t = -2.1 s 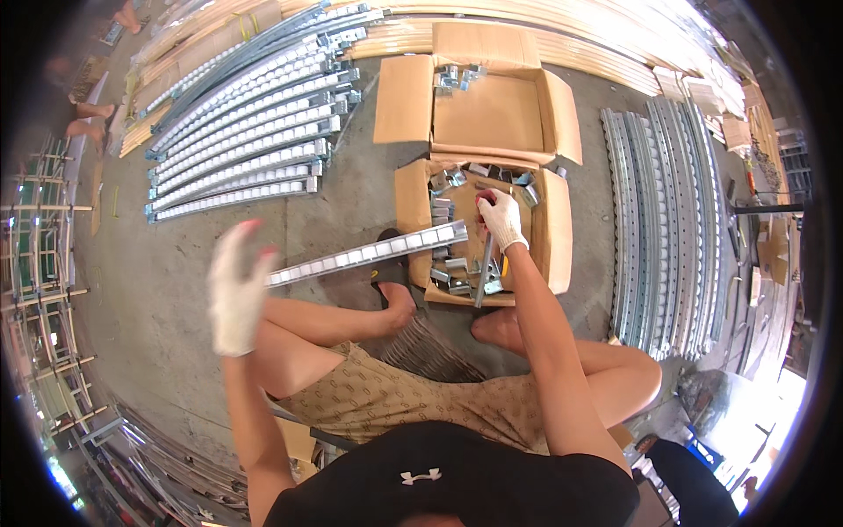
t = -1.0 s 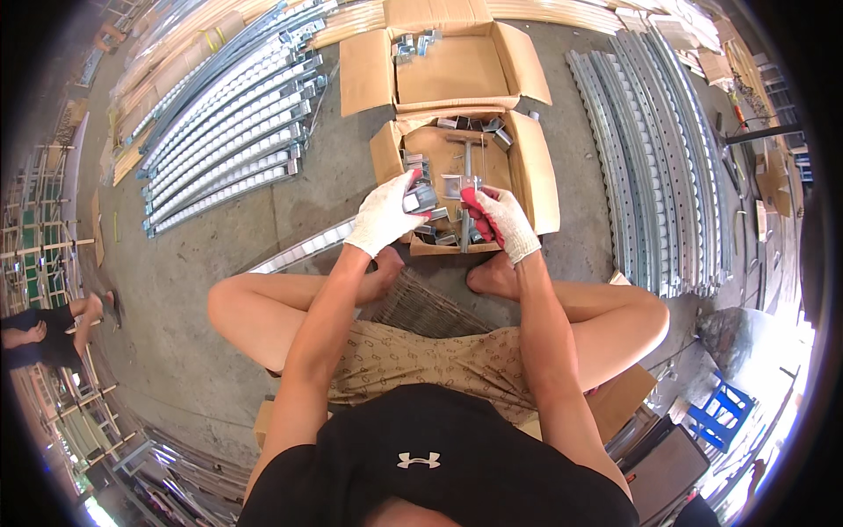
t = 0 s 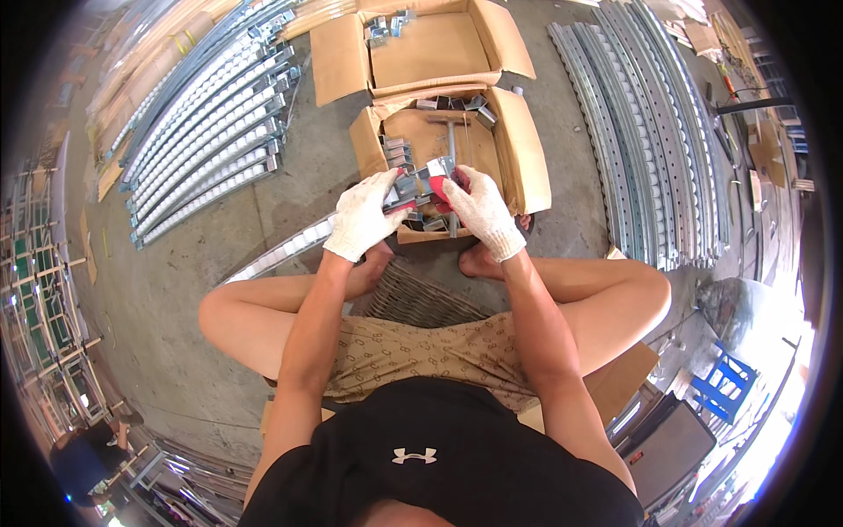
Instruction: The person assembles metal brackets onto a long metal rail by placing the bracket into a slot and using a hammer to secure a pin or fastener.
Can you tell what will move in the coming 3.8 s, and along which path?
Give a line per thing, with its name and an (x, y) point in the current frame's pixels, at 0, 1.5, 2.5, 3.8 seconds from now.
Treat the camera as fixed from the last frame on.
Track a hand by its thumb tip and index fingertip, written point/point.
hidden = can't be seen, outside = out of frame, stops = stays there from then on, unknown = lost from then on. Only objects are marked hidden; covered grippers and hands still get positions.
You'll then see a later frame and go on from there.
left hand: (405, 211)/(396, 172) (418, 216)/(403, 174) (421, 216)/(399, 175) (369, 216)/(361, 197)
right hand: (439, 180)/(442, 191) (427, 183)/(441, 174) (430, 176)/(426, 173) (433, 125)/(418, 148)

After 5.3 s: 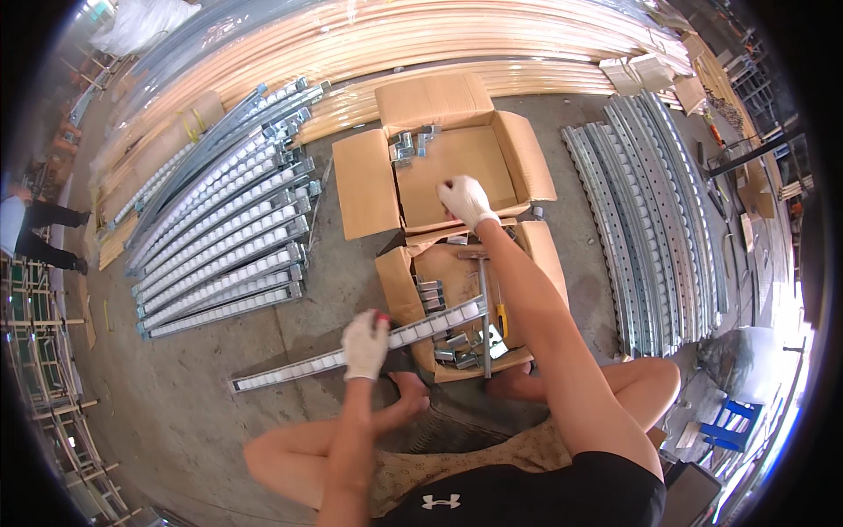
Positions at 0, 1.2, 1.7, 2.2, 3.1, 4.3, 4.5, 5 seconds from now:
long metal roller rail: (358, 350) (364, 352) (372, 392) (376, 387) (372, 397) (362, 371) stops
metal end bracket: (427, 136) (538, 319) (524, 323) (517, 345) (511, 370) (487, 318) (490, 321) (488, 327)
metal-handled hammer: (483, 295) (483, 295) (483, 295) (483, 295) (483, 295) (540, 333) (578, 377) (527, 380)
left hand: (375, 321)/(364, 315) (465, 318)/(454, 288) (464, 352)/(460, 314) (476, 356)/(467, 320) (490, 381)/(488, 337) (476, 329)/(465, 297) (482, 330)/(472, 297) (478, 332)/(466, 302)
right hand: (441, 186)/(443, 197) (534, 311)/(520, 309) (497, 331)/(495, 307) (504, 351)/(499, 324) (501, 371)/(497, 337) (539, 331)/(529, 326) (566, 392)/(567, 364) (535, 393)/(548, 359)

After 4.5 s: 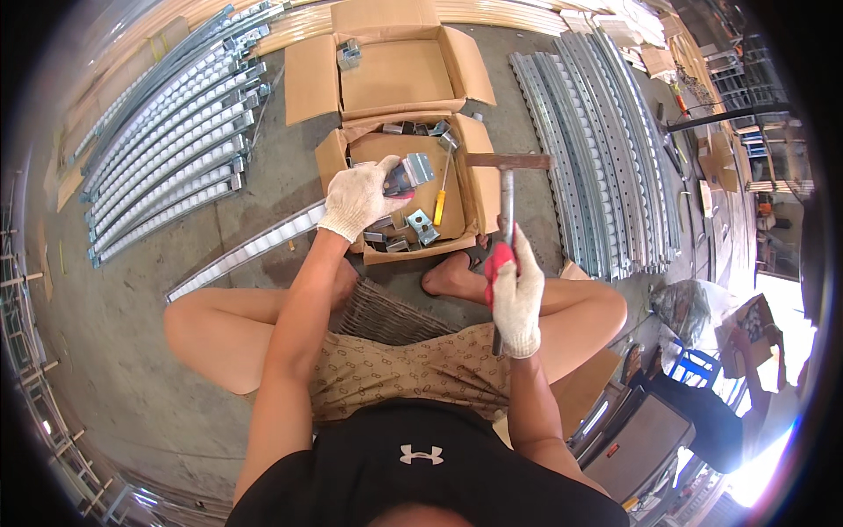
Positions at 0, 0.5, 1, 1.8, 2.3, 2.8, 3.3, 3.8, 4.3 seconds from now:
long metal roller rail: (287, 231) (283, 233) (273, 237) (267, 243) stops
metal end bracket: (412, 171) (410, 175) (401, 176) (398, 182) (401, 185) (401, 185) (393, 191) stops
metal-handled hammer: (507, 224) (453, 227) (492, 216) (461, 229) (443, 221) (438, 171) (412, 170) (416, 167) (419, 168)
left hand: (408, 195)/(398, 162) (404, 196)/(392, 165) (395, 201)/(385, 173) (390, 201)/(378, 178) (390, 208)/(379, 183) (392, 215)/(380, 177) (386, 218)/(374, 180) (392, 218)/(376, 181) (384, 219)/(375, 171)
right hand: (499, 252)/(497, 225) (464, 255)/(476, 216) (482, 261)/(499, 221) (456, 265)/(465, 221) (458, 257)/(458, 222) (421, 182)/(422, 186) (392, 193)/(393, 195) (394, 196)/(401, 194) (394, 192)/(401, 198)

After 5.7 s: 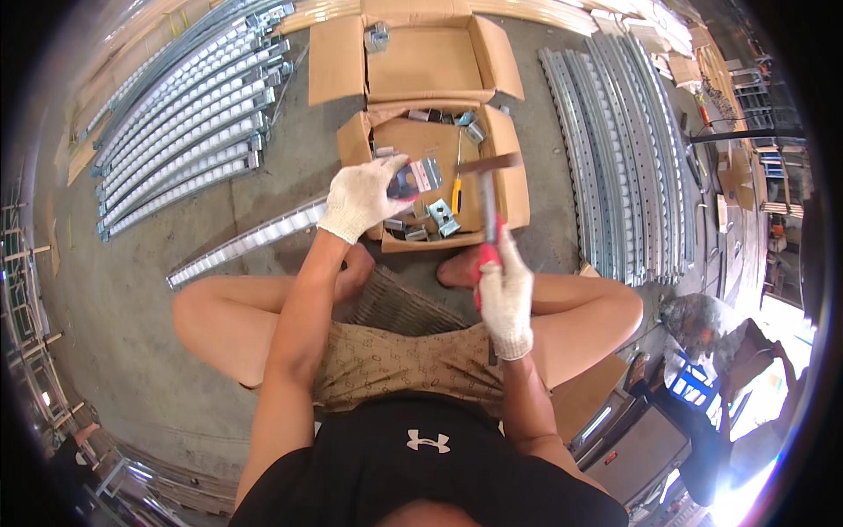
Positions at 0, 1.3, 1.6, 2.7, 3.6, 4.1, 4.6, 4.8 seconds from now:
long metal roller rail: (287, 225) (278, 230) (280, 229) (268, 243) (265, 254) (270, 252) stops
metal end bracket: (421, 177) (402, 185) (403, 184) (395, 192) (389, 205) (393, 205) (383, 201) (374, 197)
metal-handled hammer: (490, 221) (442, 240) (494, 235) (412, 169) (407, 179) (407, 180) (402, 182) (393, 182)
left hand: (409, 202)/(402, 162) (397, 192)/(390, 160) (395, 203)/(392, 173) (383, 210)/(375, 176) (386, 234)/(375, 190) (384, 232)/(379, 190) (382, 229)/(371, 186) (380, 226)/(369, 183)
right hand: (492, 265)/(503, 218) (451, 260)/(460, 224) (465, 263)/(483, 226) (381, 211)/(397, 193) (391, 215)/(397, 194) (394, 222)/(400, 196) (379, 208)/(395, 195) (372, 203)/(391, 192)

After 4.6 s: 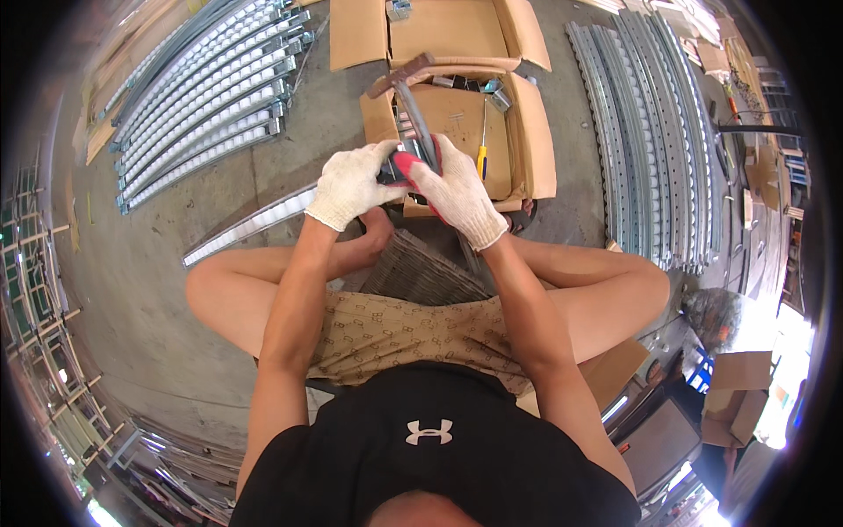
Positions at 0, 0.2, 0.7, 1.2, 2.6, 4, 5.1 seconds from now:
metal end bracket: (406, 161) (397, 156) (405, 154) (409, 148) (395, 152) stops
metal-handled hammer: (425, 140) (416, 139) (429, 136) (462, 195) (500, 173) (442, 209) (409, 141)
left hand: (405, 190)/(394, 147) (403, 187)/(392, 144) (409, 177)/(398, 135) (411, 174)/(396, 135) (391, 177)/(382, 144) (387, 171)/(381, 142) (387, 178)/(379, 147)
right hand: (401, 165)/(418, 154) (394, 159)/(414, 151) (420, 152)/(425, 140) (470, 227)/(476, 179) (475, 209)/(477, 174) (447, 219)/(443, 216) (373, 158)/(400, 148)

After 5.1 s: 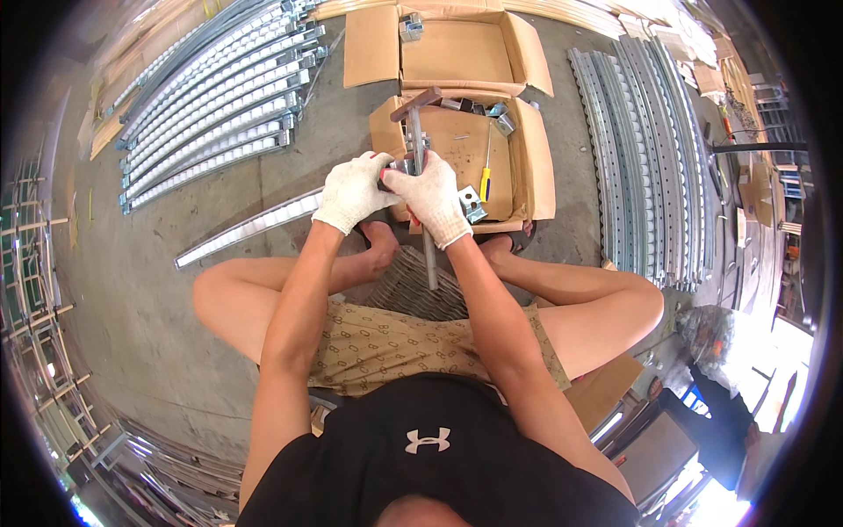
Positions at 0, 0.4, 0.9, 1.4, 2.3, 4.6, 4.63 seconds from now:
long metal roller rail: (285, 213) (279, 219) (282, 209) (292, 205) (289, 209) (289, 195) (292, 195)
metal end bracket: (399, 173) (387, 182) (397, 163) (412, 160) (421, 156) (369, 154) (374, 154)
metal-handled hammer: (420, 161) (419, 166) (549, 183) (471, 218) (460, 171) (555, 213) (558, 215)
left hand: (396, 196)/(390, 165) (389, 203)/(378, 165) (395, 193)/(382, 154) (400, 193)/(389, 154) (396, 201)/(387, 136) (309, 202)/(300, 177) (309, 203)/(300, 178)
right hand: (385, 174)/(410, 167) (389, 171)/(402, 174) (531, 200)/(530, 173) (485, 222)/(468, 213) (453, 145)/(434, 164) (524, 216)/(500, 225) (553, 212)/(525, 215)

